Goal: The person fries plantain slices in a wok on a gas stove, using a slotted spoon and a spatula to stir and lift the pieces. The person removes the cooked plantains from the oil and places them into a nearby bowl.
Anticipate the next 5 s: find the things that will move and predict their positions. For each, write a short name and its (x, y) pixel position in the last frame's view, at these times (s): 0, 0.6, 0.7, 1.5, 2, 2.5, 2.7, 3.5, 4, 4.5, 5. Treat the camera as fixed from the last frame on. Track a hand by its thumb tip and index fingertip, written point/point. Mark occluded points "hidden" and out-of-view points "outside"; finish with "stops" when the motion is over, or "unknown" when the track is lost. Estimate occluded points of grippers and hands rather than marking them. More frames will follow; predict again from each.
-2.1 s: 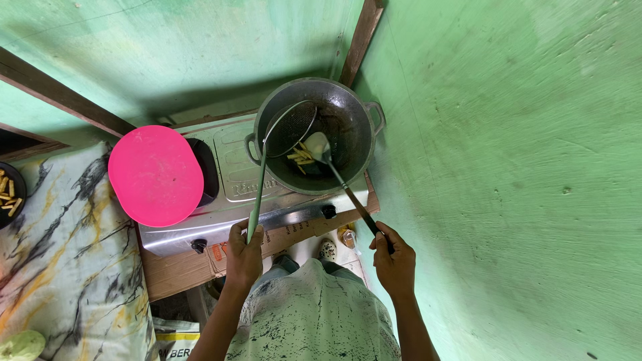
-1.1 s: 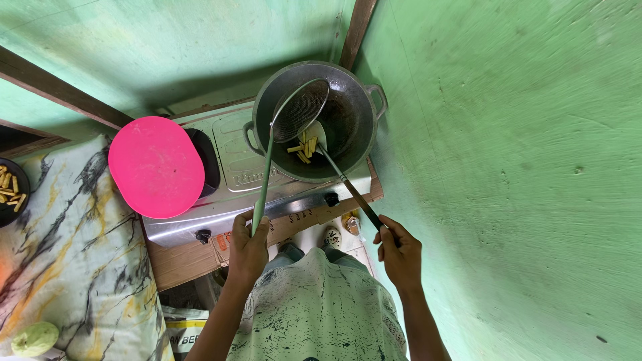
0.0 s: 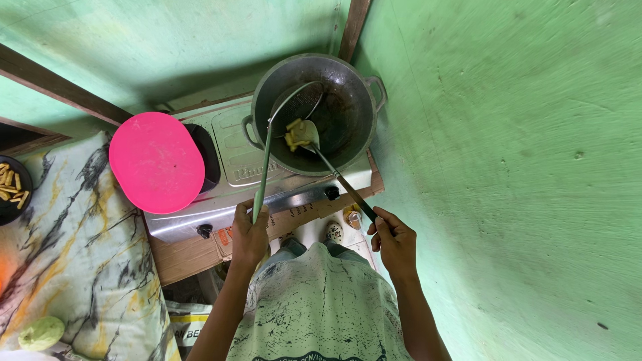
metal spatula with dark handle: (338, 174) (364, 161) (359, 163) (338, 172) (365, 154) (358, 174) (363, 171) (347, 173) (368, 158) (340, 174) (339, 182)
bunch of yellow plantain slices: (296, 134) (312, 120) (312, 120) (319, 119) (319, 120) (313, 134) (312, 135) (305, 136) (313, 133) (301, 137) (294, 143)
left hand: (265, 208)/(260, 204) (263, 207)/(256, 204) (265, 206)/(258, 204) (268, 206)/(263, 201) (271, 197)/(267, 195) (259, 222)/(257, 218) (252, 221)/(247, 216) (254, 213)/(252, 209) (258, 207)/(252, 203) (258, 211)/(253, 207) (248, 216)/(241, 210)
right hand: (379, 221)/(374, 210) (383, 217)/(385, 202) (378, 215)/(379, 201) (368, 218)/(367, 204) (383, 208)/(385, 195) (391, 229)/(390, 214) (395, 230)/(396, 214) (389, 222)/(384, 210) (390, 215)/(392, 201) (381, 222)/(376, 209) (379, 234)/(378, 217)

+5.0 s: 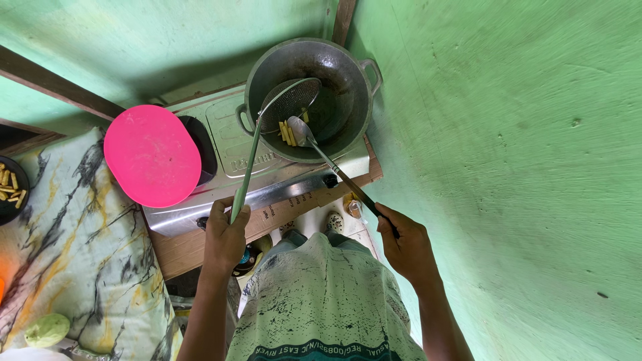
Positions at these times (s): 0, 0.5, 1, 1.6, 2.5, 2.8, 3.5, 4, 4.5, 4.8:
wire strainer with green handle: (275, 113) (276, 97) (276, 102) (268, 106) (268, 103) (270, 102) (273, 92) (268, 112) (266, 97) (284, 86)
metal spatula with dark handle: (336, 169) (357, 149) (342, 148) (366, 143) (343, 159) (334, 165) (358, 141) (342, 158) (350, 149) (360, 146)
bunch of yellow plantain slices: (289, 131) (302, 124) (302, 121) (305, 123) (298, 124) (287, 131) (305, 113) (294, 128) (303, 121) (303, 121)
left hand: (245, 207)/(238, 202) (254, 196)/(245, 190) (263, 193)/(258, 192) (249, 203)/(242, 199) (240, 207)/(234, 202) (243, 207)/(237, 201) (261, 183)/(254, 181) (242, 208)/(238, 204) (243, 197)/(238, 191) (268, 176)/(256, 171)
right hand: (378, 221)/(376, 204) (383, 202)/(384, 188) (371, 190)/(368, 180) (389, 196)/(390, 183) (387, 216)/(385, 199) (376, 224)/(375, 207) (377, 196)/(379, 183) (379, 207)/(376, 194) (381, 201)/(381, 185) (382, 198)/(382, 184)

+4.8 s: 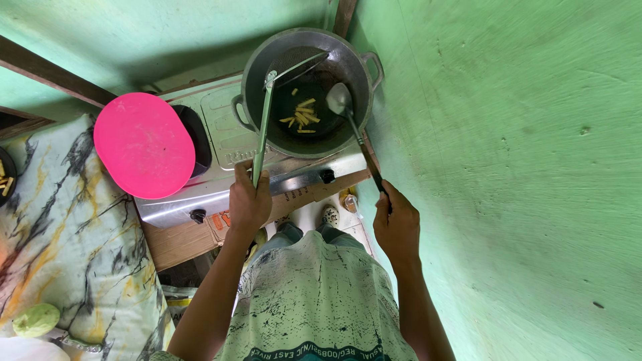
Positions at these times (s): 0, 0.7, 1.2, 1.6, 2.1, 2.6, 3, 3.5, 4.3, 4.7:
wire strainer with green handle: (283, 77) (271, 109) (270, 93) (281, 101) (275, 99) (276, 93) (279, 99) (268, 90) (275, 112) (265, 98)
metal spatula with dark handle: (361, 142) (349, 161) (364, 137) (339, 153) (325, 164) (364, 136) (335, 153) (349, 145) (350, 157) (368, 146)
bunch of yellow plantain slices: (303, 115) (302, 127) (314, 111) (304, 116) (285, 129) (318, 108) (305, 113) (294, 112) (302, 122) (304, 117)
left hand: (265, 172)/(253, 166) (226, 210)/(220, 204) (250, 188)/(242, 183) (258, 192)/(252, 187) (246, 195)/(242, 192) (250, 188)/(244, 182) (258, 192)/(251, 187) (248, 188)/(240, 184) (223, 214)/(218, 202) (229, 202)/(220, 192)
right hand: (382, 196)/(383, 182) (392, 216)/(389, 201) (386, 195)/(389, 181) (375, 199)/(371, 188) (358, 225)/(356, 205) (387, 196)/(388, 181) (367, 201)/(364, 190) (380, 204)/(380, 188) (387, 214)/(386, 198) (388, 202)/(389, 187)

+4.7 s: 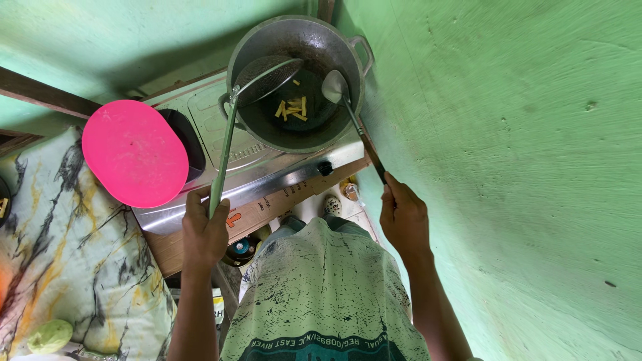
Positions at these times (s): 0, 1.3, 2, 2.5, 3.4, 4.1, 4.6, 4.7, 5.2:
wire strainer with green handle: (252, 91) (264, 85) (239, 81) (251, 75) (251, 80) (257, 98) (246, 94) (244, 86) (262, 91)
metal spatula with dark handle: (361, 132) (327, 133) (317, 146) (355, 126) (347, 128) (331, 144) (351, 137) (355, 127) (332, 140)
bunch of yellow plantain slices: (293, 108) (284, 95) (275, 106) (295, 101) (295, 101) (280, 115) stops
left hand: (224, 200)/(215, 191) (250, 187)/(242, 181) (221, 200)/(213, 194) (246, 183)/(238, 177) (237, 191)/(229, 187) (238, 202)/(235, 199) (220, 205)/(214, 200) (222, 198)/(215, 193) (240, 191)/(236, 186)
right hand: (386, 188)/(386, 173) (363, 170)/(358, 160) (360, 194)/(357, 179) (378, 181)/(379, 167) (375, 184)/(375, 170) (377, 189)/(371, 178) (389, 192)/(389, 179) (386, 182)/(386, 169) (380, 190)/(375, 177)

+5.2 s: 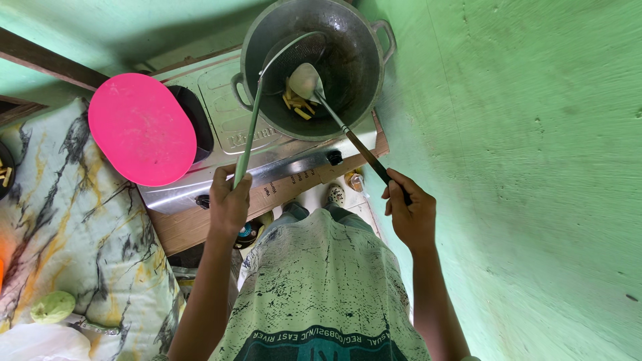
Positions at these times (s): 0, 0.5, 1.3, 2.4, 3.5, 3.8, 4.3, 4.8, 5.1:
wire strainer with green handle: (276, 73) (268, 71) (283, 87) (270, 66) (270, 66) (274, 68) (282, 65) (291, 66) (299, 68)
metal spatula with dark handle: (346, 129) (356, 129) (353, 133) (358, 125) (365, 119) (346, 112) (351, 116) stops
black stove knob: (334, 156) (334, 156) (334, 156) (334, 156) (334, 156) (334, 156) (334, 156) (349, 150) (351, 154)
bunch of yellow plantain slices: (297, 102) (308, 94) (308, 97) (313, 85) (304, 84) (306, 85) (324, 85) stops
left hand: (248, 177)/(244, 171) (235, 179)/(231, 175) (253, 190)/(246, 185) (253, 172)/(245, 168) (250, 175)/(244, 169) (255, 173)/(250, 166) stops
right hand: (392, 184)/(388, 171) (396, 184)/(393, 167) (387, 186)/(385, 174) (386, 175)/(386, 161) (397, 179)/(397, 166) (377, 161)/(378, 147) (351, 172)/(358, 162) (346, 165)/(350, 160) (351, 160)/(350, 166)

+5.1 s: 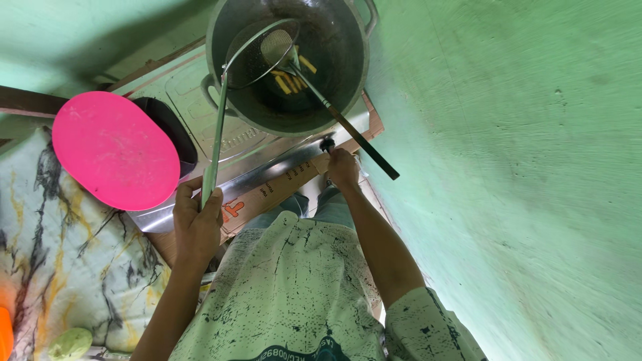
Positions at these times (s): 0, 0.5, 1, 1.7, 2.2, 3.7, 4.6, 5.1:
wire strainer with green handle: (242, 65) (227, 54) (202, 59) (211, 81) (218, 69) (225, 78) (209, 77) (214, 83)
metal spatula with dark handle: (329, 106) (324, 107) (333, 98) (295, 141) (317, 118) (320, 126) (309, 81) (301, 121)
black stove knob: (327, 144) (313, 149) stops
bunch of yellow plantain slices: (293, 77) (293, 77) (293, 77) (230, 99) (229, 102) (229, 102) (209, 110) (219, 109)
left hand: (217, 189)/(210, 182) (217, 184)/(210, 176) (216, 186)/(207, 179) (216, 200)/(209, 193) (224, 189)/(216, 183) (217, 197)/(206, 189) (218, 191)/(214, 187) (224, 197)/(218, 195)
right hand: (332, 147)/(333, 153) (389, 154)/(366, 158) (370, 165)/(372, 163) (354, 194)/(352, 174) (358, 178)/(359, 160) (382, 152)/(378, 140) (380, 85)/(371, 80) (377, 134)/(368, 129)

